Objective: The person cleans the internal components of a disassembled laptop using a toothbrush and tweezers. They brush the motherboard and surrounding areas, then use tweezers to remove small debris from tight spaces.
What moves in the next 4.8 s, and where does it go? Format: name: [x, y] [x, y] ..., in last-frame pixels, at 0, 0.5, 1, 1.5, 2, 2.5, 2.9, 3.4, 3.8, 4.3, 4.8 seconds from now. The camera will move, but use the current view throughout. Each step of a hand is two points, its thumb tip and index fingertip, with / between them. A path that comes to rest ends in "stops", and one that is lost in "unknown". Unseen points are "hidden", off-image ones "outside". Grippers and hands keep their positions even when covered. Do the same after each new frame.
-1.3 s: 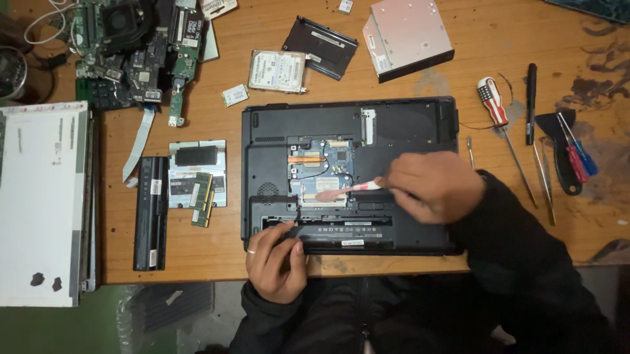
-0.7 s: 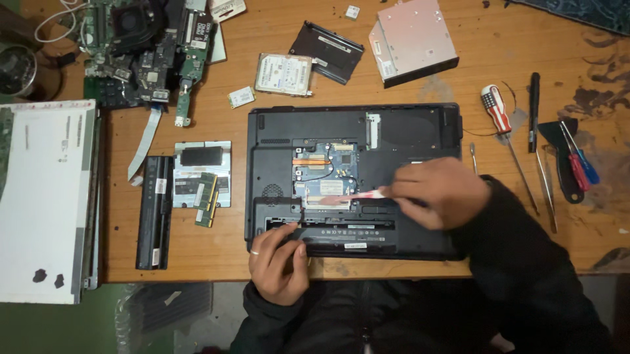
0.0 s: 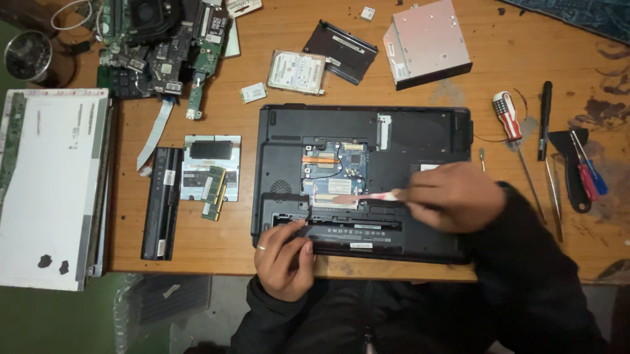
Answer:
pink and white toothbrush: [390, 197] [389, 201] [430, 183] [451, 197] [456, 243] [397, 244] [405, 233] [400, 234] [402, 235] [385, 240] [552, 206]
left hand: [306, 241]/[304, 237] [307, 241]/[304, 237] [307, 240]/[304, 236] [295, 246]/[284, 236] [292, 246]/[277, 237] [285, 240]/[277, 233] [285, 241]/[279, 235] stops
right hand: [410, 205]/[397, 197] [409, 212]/[399, 205] [450, 195]/[440, 179] [463, 225]/[457, 212] [464, 280]/[477, 238] [403, 246]/[397, 239] [411, 234]/[407, 229] [407, 235]/[402, 235] [408, 234]/[401, 235] [394, 246]/[388, 240] [513, 242]/[537, 208]

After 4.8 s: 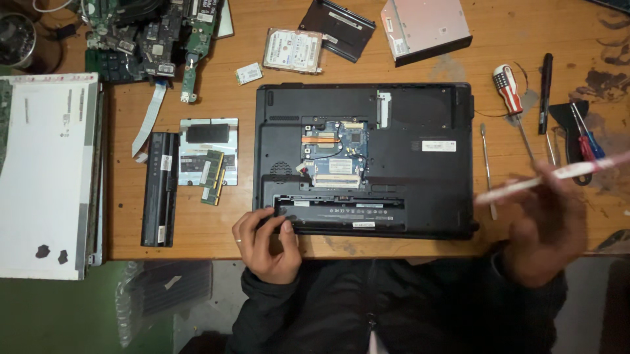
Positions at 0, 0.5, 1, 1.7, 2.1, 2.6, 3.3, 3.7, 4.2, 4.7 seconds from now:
pink and white toothbrush: [556, 175] [553, 172] [548, 153] [546, 144] [545, 138] stops
small white-labelled wireless card: [249, 74] [249, 74] [249, 74] [249, 74] [253, 71] [289, 90] [348, 121] [356, 138] stops
left hand: [285, 222]/[280, 218] [285, 223]/[274, 215] [287, 222]/[282, 218] [235, 43]/[232, 36] [254, 83]/[251, 56] [244, 71]/[244, 64] [343, 117]/[342, 104] [353, 132]/[348, 124] [352, 134]/[350, 122] [351, 146]/[352, 124]
right hand: [515, 214]/[540, 180] [547, 192]/[562, 181] [548, 195]/[538, 184] [485, 62]/[466, 59] [406, 86]/[401, 81] [383, 123]/[375, 118] [378, 161]/[359, 158] [372, 179]/[356, 173] [362, 161]/[361, 136] [359, 157]/[362, 136]

